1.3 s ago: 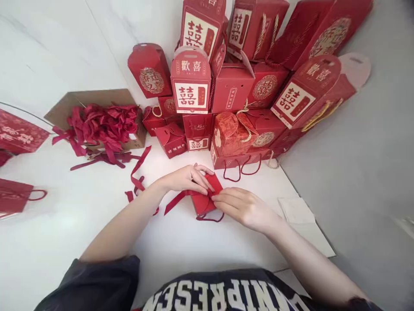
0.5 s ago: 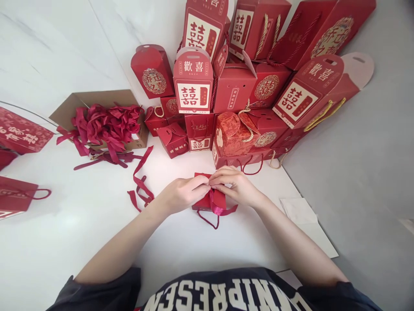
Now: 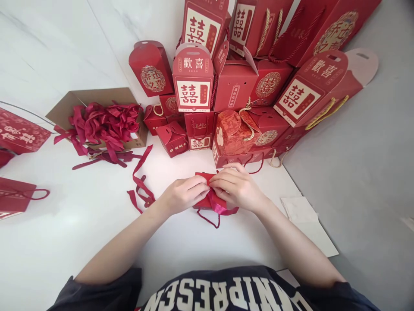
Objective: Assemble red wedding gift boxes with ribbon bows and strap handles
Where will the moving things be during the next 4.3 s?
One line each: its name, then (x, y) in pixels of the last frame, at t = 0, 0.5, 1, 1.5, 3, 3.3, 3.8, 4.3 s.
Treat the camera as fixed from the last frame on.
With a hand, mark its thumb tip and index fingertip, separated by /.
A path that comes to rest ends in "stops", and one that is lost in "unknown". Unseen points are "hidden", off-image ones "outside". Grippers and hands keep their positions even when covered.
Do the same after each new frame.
crimson satin ribbon: (217, 199) (216, 198) (216, 198) (215, 198) (213, 186) (210, 185) (209, 187) (207, 188)
left hand: (206, 189)/(208, 190) (206, 189)/(206, 191) (206, 190)/(208, 192) (207, 190)/(208, 193) (207, 188)/(203, 185) (201, 184)/(194, 188) (193, 190)/(186, 195) (190, 196)/(189, 198)
right hand: (216, 186)/(212, 189) (218, 186)/(207, 187) (219, 188)/(208, 185) (219, 187)/(211, 184) (224, 182)/(230, 188) (227, 180)/(234, 187) (224, 185)/(231, 191) (222, 184)/(229, 192)

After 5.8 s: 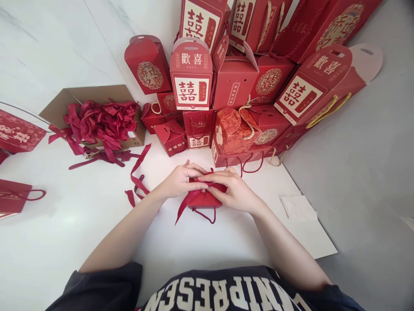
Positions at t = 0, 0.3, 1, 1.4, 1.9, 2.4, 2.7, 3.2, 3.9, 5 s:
crimson satin ribbon: (199, 188) (201, 185) (201, 185) (201, 185) (204, 183) (207, 183) (205, 184) (209, 190) (209, 192) (204, 190)
left hand: (209, 187)/(207, 187) (208, 184)/(204, 185) (205, 179)/(197, 180) (204, 179)/(200, 181) (206, 188)/(203, 183) (201, 183)/(206, 185) (199, 184)/(202, 188) (202, 183)/(191, 188) (195, 188)/(191, 192) (187, 187)/(195, 187)
right hand: (210, 188)/(198, 182) (211, 177)/(210, 178) (212, 177)/(211, 179) (209, 183)/(209, 186) (213, 185)/(208, 188) (211, 186)/(209, 185) (206, 185)/(202, 182) (207, 188)/(207, 185) (214, 187)/(218, 189) (213, 185)/(212, 188)

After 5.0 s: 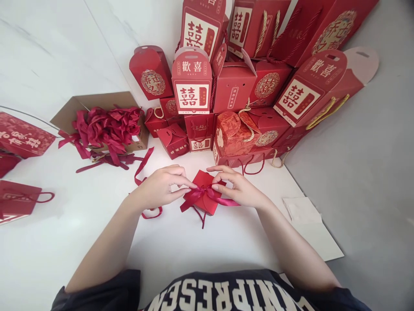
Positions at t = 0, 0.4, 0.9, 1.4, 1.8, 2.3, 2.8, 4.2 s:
crimson satin ribbon: (205, 192) (206, 191) (206, 189) (208, 189) (207, 189) (206, 183) stops
left hand: (189, 189)/(197, 188) (190, 188)/(196, 189) (191, 186)/(200, 183) (200, 189)/(196, 193) (199, 177)/(193, 189) (198, 182)/(191, 190) (201, 180)/(192, 191) (197, 174)/(190, 189)
right hand: (214, 186)/(213, 190) (214, 187)/(213, 188) (215, 186)/(214, 187) (215, 180)/(215, 188) (215, 179)/(219, 189) (226, 172)/(218, 175) (210, 187)/(217, 191) (226, 195)/(239, 204)

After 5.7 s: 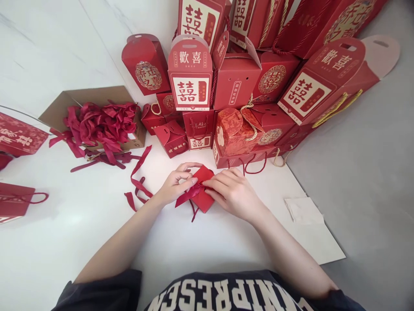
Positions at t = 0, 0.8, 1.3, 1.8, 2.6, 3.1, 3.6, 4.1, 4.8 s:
crimson satin ribbon: (197, 188) (205, 188) (209, 190) (206, 190) (206, 189) (211, 187) (205, 186) stops
left hand: (199, 179)/(189, 192) (202, 175)/(189, 190) (206, 196)/(196, 192) (205, 197)/(189, 191) (195, 177)/(191, 191) (212, 190)/(192, 191) (197, 189)/(188, 192) (203, 185)/(188, 189) (206, 189)/(185, 188)
right hand: (209, 191)/(205, 187) (224, 200)/(229, 210) (220, 186)/(218, 183) (217, 185)/(222, 195) (217, 184)/(223, 194) (204, 170)/(211, 181) (218, 178)/(216, 176) (186, 219)/(185, 205) (193, 215)/(185, 211)

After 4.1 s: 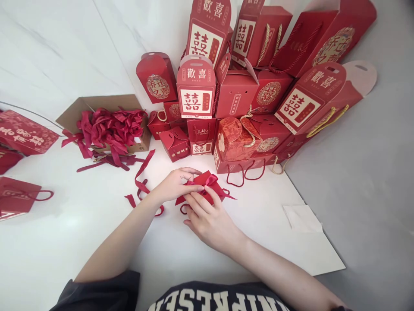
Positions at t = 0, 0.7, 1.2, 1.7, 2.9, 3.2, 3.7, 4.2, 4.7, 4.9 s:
crimson satin ribbon: (207, 186) (205, 186) (205, 191) (202, 188) (202, 194) (203, 193) (202, 193) (206, 191) (207, 187) (209, 186)
left hand: (205, 187)/(189, 191) (207, 191)/(187, 190) (209, 190)/(190, 191) (209, 193)/(190, 192) (205, 206)/(186, 195) (203, 205)/(186, 195) (201, 202)/(183, 196) (208, 186)/(194, 190) (209, 181)/(189, 187) (209, 185)/(186, 185)
right hand: (187, 219)/(187, 206) (194, 215)/(187, 211) (206, 240)/(200, 239) (211, 185)/(207, 178) (210, 180)/(215, 192) (211, 186)/(220, 195) (211, 186)/(220, 195) (206, 170)/(209, 186) (208, 168)/(209, 184) (206, 173)/(214, 183)

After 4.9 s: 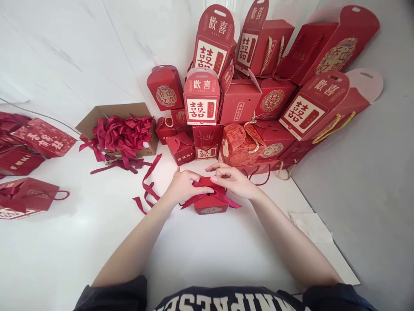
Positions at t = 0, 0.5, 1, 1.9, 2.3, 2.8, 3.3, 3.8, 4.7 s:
crimson satin ribbon: (213, 191) (215, 190) (214, 193) (203, 195) (204, 195) (214, 196) (215, 196) (210, 198) (207, 193)
left hand: (213, 189)/(190, 189) (214, 192)/(197, 192) (211, 200)/(198, 193) (202, 188)/(196, 194) (203, 187)/(192, 192) (212, 192)/(208, 189) (213, 197)/(209, 197) (199, 223)/(201, 176) (200, 196)/(196, 191)
right hand: (211, 178)/(218, 187) (229, 188)/(238, 203) (243, 203)/(243, 207) (206, 194)/(209, 194) (208, 193)/(210, 193) (219, 190)/(222, 194) (223, 178)/(221, 192) (235, 180)/(228, 182) (226, 188)/(226, 181)

